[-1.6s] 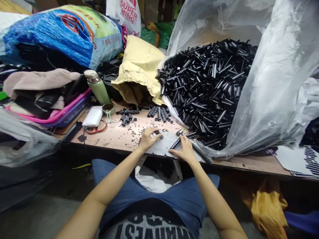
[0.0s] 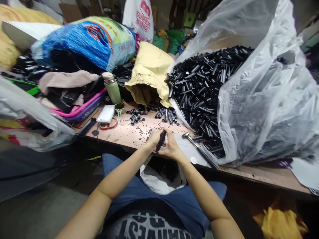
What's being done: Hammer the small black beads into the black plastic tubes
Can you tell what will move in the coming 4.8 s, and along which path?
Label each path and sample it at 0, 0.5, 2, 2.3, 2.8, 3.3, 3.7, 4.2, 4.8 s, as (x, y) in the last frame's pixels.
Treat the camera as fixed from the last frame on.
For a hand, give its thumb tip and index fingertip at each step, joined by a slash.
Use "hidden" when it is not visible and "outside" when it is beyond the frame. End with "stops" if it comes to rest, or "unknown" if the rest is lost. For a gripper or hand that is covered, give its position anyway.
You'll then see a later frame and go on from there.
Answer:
small hammer with black handle: (200, 150) (200, 150) (192, 154) stops
black plastic tube: (162, 140) (169, 142) hidden hidden hidden hidden hidden hidden hidden
black plastic tube: hidden hidden hidden hidden hidden (166, 135) (176, 151) (175, 146) (161, 140)
black beaded strip: hidden hidden hidden hidden (165, 122) (159, 128) (154, 134) (157, 135) (158, 140)
left hand: (165, 128)/(167, 135) (166, 144)/(170, 143) (164, 111)/(163, 109) (165, 114)/(165, 111) (172, 123)/(169, 125) (166, 133)/(162, 132) (157, 124)/(158, 128) (161, 126)/(164, 125) (162, 128)/(164, 132)
right hand: (159, 151)/(164, 129) (187, 145)/(192, 143) (188, 131)/(188, 132) (193, 119)/(193, 119) (177, 127)/(175, 126) (165, 149)/(165, 124) (174, 160)/(177, 140) (172, 158)/(179, 132) (158, 151)/(164, 127)

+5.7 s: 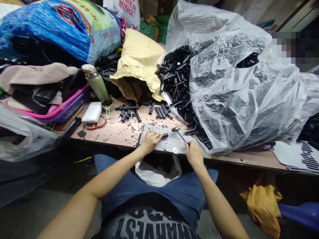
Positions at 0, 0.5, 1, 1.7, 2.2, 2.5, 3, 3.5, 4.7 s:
small hammer with black handle: (187, 143) (180, 136) (179, 134) (164, 137) (157, 141) (176, 133) (182, 139) (190, 142) (190, 142)
black plastic tube: (163, 136) (163, 133) (153, 133) (154, 134) (153, 134) (152, 134) hidden hidden hidden
black plastic tube: (138, 116) (138, 116) (138, 116) (138, 116) (138, 116) (138, 116) (145, 120) (154, 126) (171, 139)
left hand: (158, 138)/(163, 134) (167, 140)/(164, 129) (168, 138)/(163, 127) (170, 135)/(168, 126) (170, 133)/(167, 124) (163, 131)/(166, 128) (138, 112)/(139, 114) (155, 124)/(156, 130) unknown
right hand: (186, 144)/(188, 146) (183, 141)/(179, 144) (180, 137)/(179, 142) (168, 143)/(168, 146) (160, 143)/(162, 147) (178, 135)/(179, 141) (179, 137)/(181, 136) (148, 139)/(155, 115) (166, 145)/(173, 127)

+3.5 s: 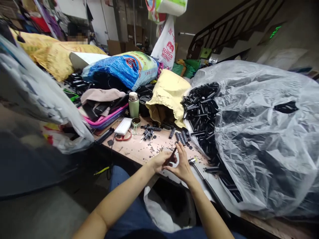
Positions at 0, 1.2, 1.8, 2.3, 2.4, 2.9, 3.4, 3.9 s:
small hammer with black handle: (208, 186) (208, 186) (208, 186) (208, 186) (208, 186) (208, 186) (208, 186) (208, 176)
black plastic tube: (172, 155) (186, 172) (191, 173) (178, 161) (176, 161) (168, 160) (179, 159) (178, 162)
black beaded strip: (155, 128) hidden (175, 150) (169, 155) (168, 156) (166, 160) hidden hidden
right hand: (165, 166)/(176, 144) (181, 179)/(190, 160) (186, 178)/(195, 160) (171, 171)/(184, 146) (171, 173)/(182, 147) (166, 172)/(174, 146) (174, 169)/(180, 154) (207, 177)/(209, 180)

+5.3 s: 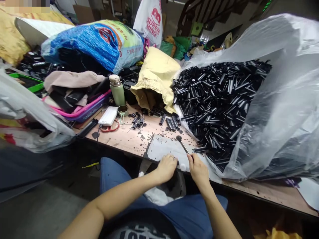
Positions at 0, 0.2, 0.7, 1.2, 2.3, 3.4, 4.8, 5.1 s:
small hammer with black handle: (187, 153) (190, 154) (193, 157) (193, 157) (193, 157) (193, 157) (192, 153) (191, 158)
black plastic tube: hidden hidden hidden (169, 126) (165, 148) (166, 146) (173, 148) (171, 149)
black beaded strip: hidden hidden hidden (161, 131) (161, 146) hidden hidden hidden
left hand: (174, 156)/(176, 154) (170, 127)/(170, 123) (165, 122)/(166, 119) (167, 133)/(166, 133) (166, 134)/(168, 136) (167, 140)/(170, 140) (168, 151)/(174, 147) (166, 150)/(173, 147)
right hand: (188, 155)/(188, 159) (189, 155)/(191, 158) (189, 120)/(186, 120) (172, 126)/(170, 129) (160, 161)/(168, 134) (163, 153)/(167, 137) (194, 157)/(195, 160) (192, 162)/(191, 167)

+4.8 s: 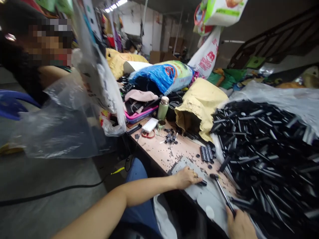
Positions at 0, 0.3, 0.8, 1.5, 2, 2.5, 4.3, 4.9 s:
small hammer with black handle: (227, 200) (225, 206) (230, 206) (237, 209) (234, 203) stops
black plastic tube: (201, 183) (198, 182) (189, 178) (188, 211) hidden hidden hidden hidden
black plastic tube: (224, 165) (224, 165) (224, 165) (224, 165) (222, 166) (220, 167) (177, 148) (176, 146)
black beaded strip: hidden hidden hidden hidden hidden (208, 153) (170, 152) (169, 150)
left hand: (194, 182)/(202, 182) (192, 180)/(201, 182) (203, 206)/(203, 183) (199, 159)/(203, 161) (207, 160)/(207, 161) (207, 154)/(210, 153) (177, 155)/(175, 156) (178, 153)/(174, 155)
right hand: (228, 210)/(228, 214) (225, 214)/(223, 221) (223, 216)/(218, 217) (229, 204)/(234, 205) (221, 167)/(227, 171) (233, 178)/(227, 173) unknown

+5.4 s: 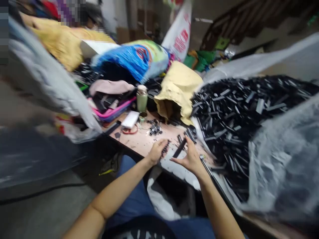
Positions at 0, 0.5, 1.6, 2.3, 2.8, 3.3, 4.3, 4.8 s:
small hammer with black handle: (212, 176) (212, 176) (210, 178) (199, 177) (208, 173) (213, 183) stops
black plastic tube: (179, 149) (188, 164) (186, 165) (176, 164) (187, 189) hidden hidden hidden
black beaded strip: (164, 149) (182, 163) hidden hidden (186, 186) hidden hidden hidden
left hand: (168, 141)/(170, 145) (189, 153)/(188, 155) (181, 168)/(187, 165) (190, 182)/(189, 165) (189, 170)/(188, 166) (161, 132)/(160, 126) (170, 135)/(169, 135) (179, 147)/(175, 148)
right hand: (171, 159)/(184, 136) (178, 179)/(191, 151) (199, 174)/(204, 169) (201, 185)/(197, 185) (210, 178)/(210, 183) (189, 153)/(190, 153) (178, 149)/(179, 146) (180, 152)/(178, 152)

